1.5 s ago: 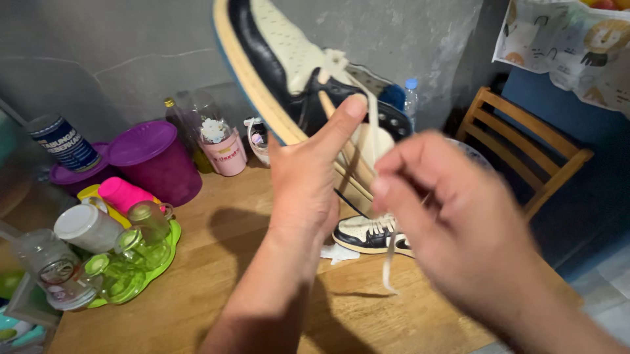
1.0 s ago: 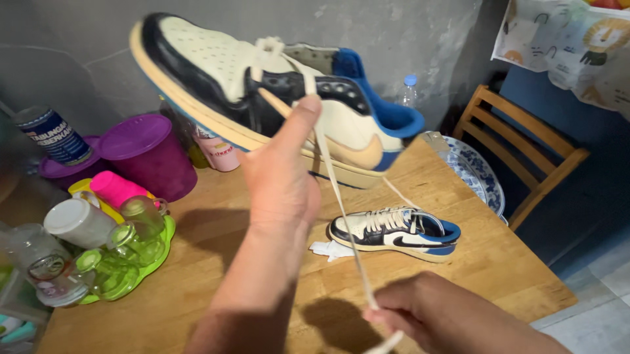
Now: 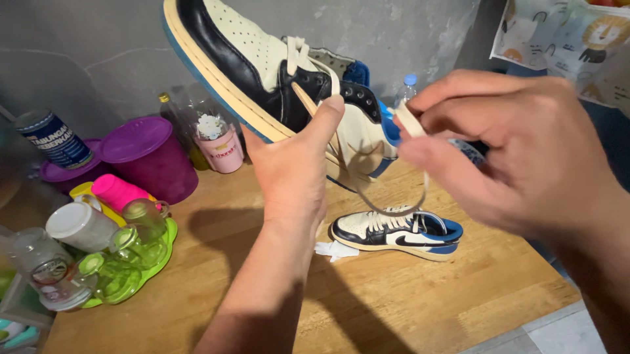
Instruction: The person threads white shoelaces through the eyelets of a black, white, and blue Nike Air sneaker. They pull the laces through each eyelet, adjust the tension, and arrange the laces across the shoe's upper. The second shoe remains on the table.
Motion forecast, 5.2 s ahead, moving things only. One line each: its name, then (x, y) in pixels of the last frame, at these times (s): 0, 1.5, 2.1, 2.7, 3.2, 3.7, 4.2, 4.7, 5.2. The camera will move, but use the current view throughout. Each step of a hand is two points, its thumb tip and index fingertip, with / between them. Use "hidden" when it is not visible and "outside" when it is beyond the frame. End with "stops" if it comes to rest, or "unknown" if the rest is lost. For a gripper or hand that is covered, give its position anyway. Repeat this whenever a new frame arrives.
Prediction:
black, white and blue sneaker: (290, 88) (314, 69) (326, 93) (338, 102) (338, 105) (312, 110) (331, 108) (350, 120) (359, 119)
white shoelace: (369, 192) (398, 156) (407, 160) (393, 150) (387, 133) (388, 86) (366, 102) (394, 77) (403, 74)
left hand: (334, 103)/(276, 77) (375, 118)/(358, 84) (362, 123)/(346, 78) (358, 116)/(344, 72) (357, 113)/(344, 80) (322, 113)/(301, 79) (333, 105)/(323, 71) (349, 117)/(341, 81) (366, 114)/(364, 88)
right hand: (409, 138)/(423, 125) (370, 93)/(378, 52) (383, 100)/(381, 103) (394, 95)/(367, 85) (407, 74)/(401, 67) (510, 47)/(525, 30) (373, 72)/(365, 62) (465, 3)/(469, 24) (470, 12)/(475, 21)

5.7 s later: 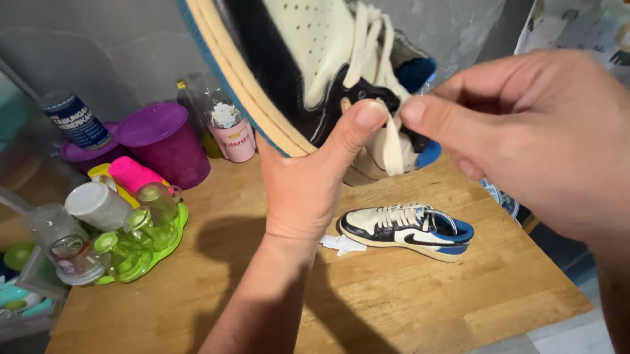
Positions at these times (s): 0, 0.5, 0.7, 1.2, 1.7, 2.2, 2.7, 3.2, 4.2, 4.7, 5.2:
black, white and blue sneaker: (325, 79) (314, 86) (329, 91) (375, 105) (394, 104) (389, 120) (384, 115) (378, 126) (389, 155) (397, 148) (380, 137)
white shoelace: (386, 88) (390, 86) (389, 86) (416, 65) (439, 49) (424, 84) (419, 79) (431, 73) (417, 122) (394, 87) (400, 80)
left hand: (375, 109)/(340, 73) (365, 115)/(337, 85) (361, 106)/(342, 77) (375, 91)/(364, 60) (399, 79)/(396, 61) (393, 74)/(393, 62) (393, 91)/(383, 73) (361, 97)/(375, 71) (372, 110)/(391, 101) (341, 97)/(404, 93) (349, 94)/(396, 78)
right hand: (415, 104)/(421, 127) (428, 64)/(417, 91) (437, 25)/outside outside/(447, 10) outside (433, 94)/(432, 63) (435, 86)/(436, 73) (525, 3)/(514, 8) (444, 114)/(434, 119) (455, 87)/(454, 49) (432, 79)/(416, 74)

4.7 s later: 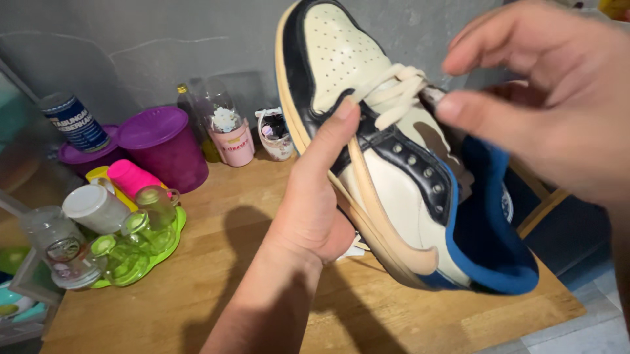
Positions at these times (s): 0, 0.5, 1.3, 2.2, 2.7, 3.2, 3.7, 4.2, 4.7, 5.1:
black, white and blue sneaker: (399, 152) (383, 141) (381, 138) (332, 117) (266, 102) (332, 107) (293, 99) (319, 96) (325, 94) (302, 98)
white shoelace: (396, 93) (402, 88) (395, 82) (376, 91) (416, 78) (336, 54) (345, 79) (358, 86) (363, 90) (342, 88)
left hand: (346, 102)/(405, 100) (354, 100)/(398, 85) (351, 93)/(388, 79) (280, 72)/(316, 62) (207, 59)/(244, 41) (298, 81)/(317, 54) (327, 113)/(317, 92) (326, 117)/(323, 109) (333, 113)/(319, 119) (309, 111)/(301, 109)
right hand: (454, 95)/(453, 59) (433, 87)/(418, 82) (416, 122)/(410, 93) (439, 148)/(455, 127) (558, 104)/(565, 96) (451, 65)/(443, 63) (378, 84)/(349, 97) (381, 91)/(381, 111) (364, 114)/(359, 112) (358, 111)/(384, 74)

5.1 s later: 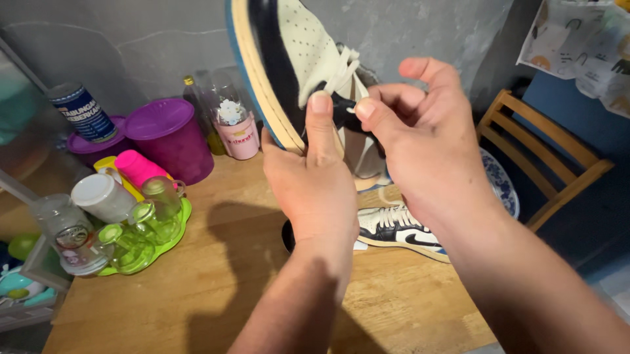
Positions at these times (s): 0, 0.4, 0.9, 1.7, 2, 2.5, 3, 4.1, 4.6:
black, white and blue sneaker: (310, 88) (319, 100) (324, 89) (338, 103) (323, 97) (334, 107) (338, 121) (360, 124) (348, 106)
white shoelace: (351, 79) (349, 80) (358, 61) (347, 73) (344, 65) (368, 87) (354, 85) (400, 94) (393, 77)
left hand: (318, 101)/(309, 100) (301, 100)/(305, 92) (318, 77)/(263, 98) (336, 68)/(322, 61) (336, 75)/(267, 70) (333, 91)/(310, 83) (319, 94)/(312, 87) (334, 99)/(326, 90) (374, 108)/(278, 65)
right hand: (366, 102)/(393, 66) (374, 94)/(395, 54) (362, 85)/(399, 28) (387, 95)/(372, 84) (373, 84)/(372, 113) (396, 75)/(371, 98) (397, 93)/(389, 51) (462, 67)/(469, 61) (466, 54)/(448, 69)

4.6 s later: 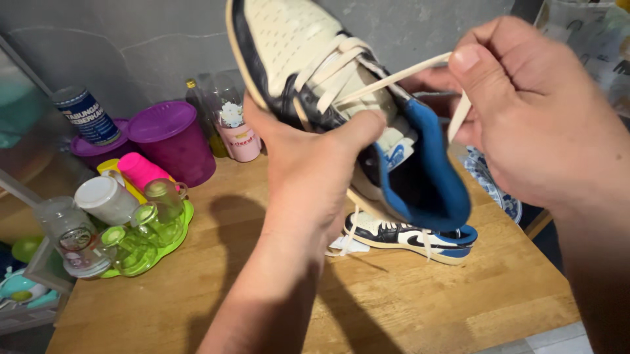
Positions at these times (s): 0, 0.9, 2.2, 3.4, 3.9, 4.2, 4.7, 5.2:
black, white and blue sneaker: (349, 108) (352, 113) (377, 98) (367, 134) (356, 85) (391, 75) (408, 111) (412, 106)
white shoelace: (394, 79) (371, 98) (406, 89) (385, 195) (431, 114) (474, 51) (423, 86) (392, 106)
left hand: (375, 110)/(280, 67) (338, 95)/(326, 54) (375, 108)/(378, 102) (359, 127)/(367, 122) (337, 96)/(318, 76) (376, 91)/(362, 60) (389, 80)/(379, 69) (377, 63)/(375, 92)
right hand: (466, 56)/(448, 71) (392, 141)/(403, 129) (400, 138)/(388, 146) (369, 170)/(367, 190) (500, 165)/(474, 173) outside/(511, 7) (413, 5)/(416, 15) outside/(444, 9)

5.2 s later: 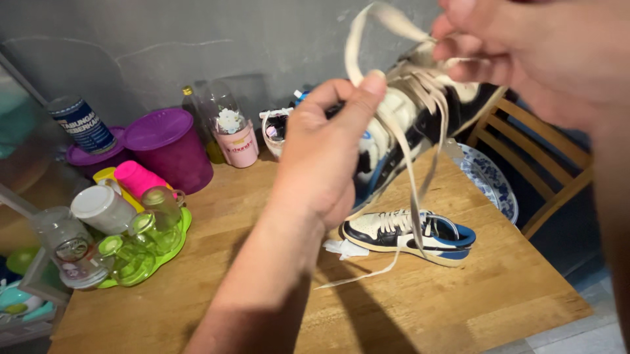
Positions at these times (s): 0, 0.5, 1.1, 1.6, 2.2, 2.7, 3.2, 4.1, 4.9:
black, white and blue sneaker: (408, 113) (407, 108) (408, 114) (408, 105) (409, 72) (380, 66) (411, 74) (407, 75) (370, 66)
white shoelace: (389, 113) (387, 123) (386, 124) (388, 120) (403, 107) (428, 96) (403, 113) (403, 109) (381, 130)
left hand: (373, 72)/(372, 100) (341, 61)/(350, 89) (330, 60)/(349, 77) (335, 57)/(349, 79) (381, 35)/(374, 79) (449, 54)/(408, 85) (378, 33)/(370, 80) (380, 31)/(376, 79) (325, 17)/(329, 56)
right hand: (452, 10)/(437, 18) (472, 26)/(459, 10) (492, 10)/(471, 15) (502, 15)/(481, 16) (465, 48)/(476, 35) (459, 45)/(488, 38) (471, 66)/(488, 41) (441, 86)/(450, 31) (437, 244)/(438, 251)

